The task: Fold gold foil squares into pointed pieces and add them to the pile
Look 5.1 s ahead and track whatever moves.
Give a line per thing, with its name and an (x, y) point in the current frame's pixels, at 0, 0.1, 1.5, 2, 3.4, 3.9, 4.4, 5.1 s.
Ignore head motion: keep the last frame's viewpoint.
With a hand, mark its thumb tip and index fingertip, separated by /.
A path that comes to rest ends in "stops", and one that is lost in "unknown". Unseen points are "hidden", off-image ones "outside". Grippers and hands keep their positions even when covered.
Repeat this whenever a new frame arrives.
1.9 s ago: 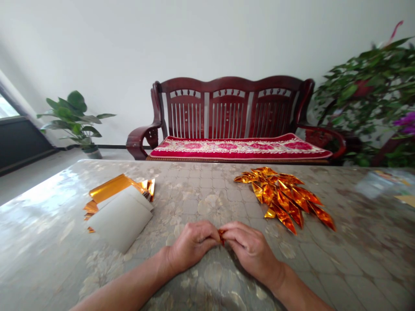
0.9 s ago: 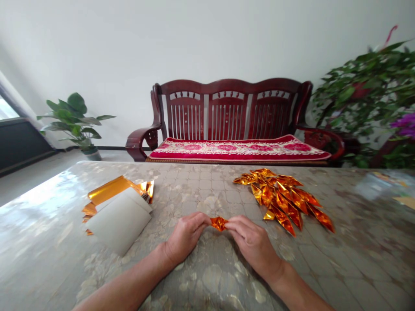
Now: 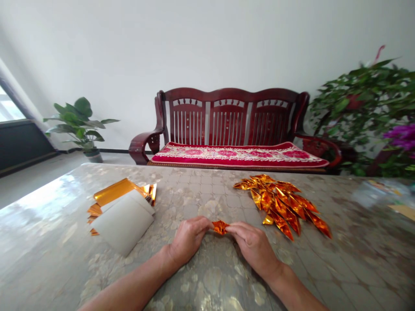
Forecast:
folded gold foil pointed piece: (220, 227) (219, 228) (217, 221) (219, 224) (346, 213) (350, 220) (344, 221) (315, 210)
left hand: (206, 227)/(215, 233) (205, 228)/(214, 233) (206, 224)/(211, 225) (206, 222)/(210, 224) (200, 222)/(207, 212) (201, 222)/(208, 213) (203, 223)/(209, 216) (204, 223)/(210, 217)
right hand: (235, 230)/(224, 231) (235, 230)/(224, 232) (234, 229)/(223, 223) (236, 228)/(231, 229) (321, 212)/(319, 206) (339, 225)/(336, 221) (340, 229)/(334, 227) (333, 229)/(328, 226)

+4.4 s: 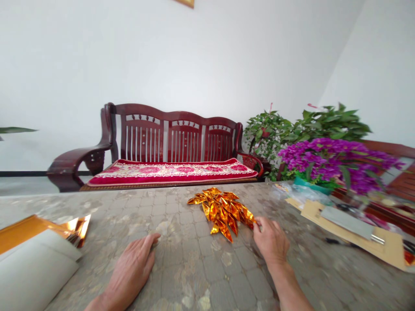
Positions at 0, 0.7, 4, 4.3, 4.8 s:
left hand: (152, 250)/(159, 240) (152, 249)/(160, 241) outside/(16, 308) outside/(4, 268) outside/(7, 266)

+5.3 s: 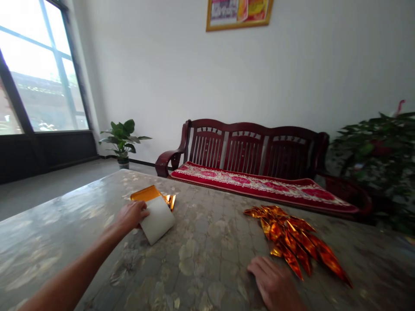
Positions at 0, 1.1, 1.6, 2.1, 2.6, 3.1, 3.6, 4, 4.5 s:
gold foil square with white back: hidden hidden hidden hidden (177, 212) (227, 250) (229, 263) (230, 259) (246, 252)
gold foil square with white back: hidden hidden hidden (159, 219) (172, 212) (224, 243) (223, 250) (219, 248) (211, 240)
white-backed foil sheet: (156, 221) (157, 212) (164, 204) (148, 201) stops
left hand: (146, 211)/(145, 211) (152, 215)/(151, 212) (158, 202)/(153, 189) (133, 214)/(143, 198) (168, 222)/(177, 217) (222, 259)/(231, 260) (220, 266)/(227, 264) (207, 259)/(218, 254) (191, 243)/(204, 237)

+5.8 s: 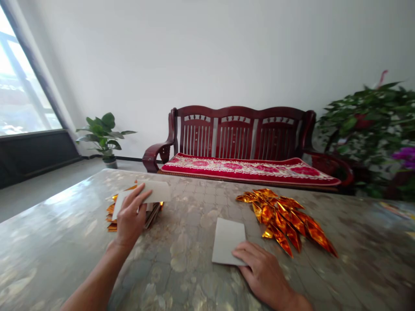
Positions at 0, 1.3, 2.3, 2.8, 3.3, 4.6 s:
gold foil square with white back: (149, 192) (140, 197) stops
left hand: (144, 202)/(153, 193) (218, 249)/(218, 258) (215, 250)/(209, 257) (213, 247)/(208, 254) (214, 246)/(208, 253) (210, 247)/(210, 241)
right hand: (243, 262)/(232, 258) (239, 251)/(241, 260) (241, 253)/(241, 261) (239, 249)/(244, 258) (238, 249)/(245, 257) (237, 246)/(246, 257)

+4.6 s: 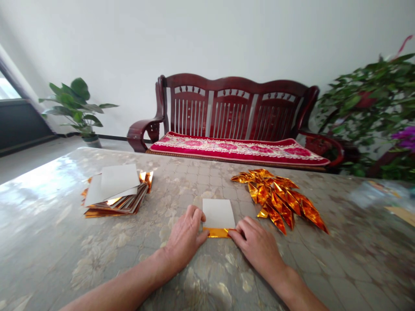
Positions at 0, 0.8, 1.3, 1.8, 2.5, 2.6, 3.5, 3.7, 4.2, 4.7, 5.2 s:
left hand: (203, 229)/(203, 223) (214, 248)/(221, 241) (202, 248)/(209, 245) (207, 241)/(207, 241) (212, 230)/(208, 233) (213, 231)/(208, 233) (217, 241)/(216, 241) (220, 245)/(224, 239) stops
right hand: (231, 227)/(240, 237) (228, 240)/(221, 236) (244, 240)/(235, 245) (237, 233)/(237, 240) (234, 229)/(233, 233) (233, 230)/(232, 232) (238, 226)/(236, 232) (239, 226)/(236, 231) (239, 227)/(236, 231) (239, 226)/(235, 230) (239, 226)/(232, 224)

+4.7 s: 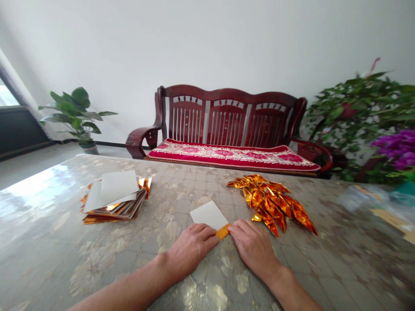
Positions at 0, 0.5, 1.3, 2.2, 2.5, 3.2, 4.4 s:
gold foil square with white back: (210, 219) (209, 220) (208, 220) (199, 230) (202, 228) (197, 245) (208, 224)
left hand: (215, 247)/(221, 243) (214, 249)/(220, 241) (215, 249)/(218, 243) (212, 250)/(211, 255) (208, 236)/(213, 239) (210, 232)/(213, 223) (201, 233)/(200, 237)
right hand: (234, 229)/(230, 233) (234, 230)/(227, 228) (226, 245)/(221, 235) (222, 249)/(217, 242) (222, 250)/(216, 243) (223, 250)/(216, 243) (216, 238)/(214, 240)

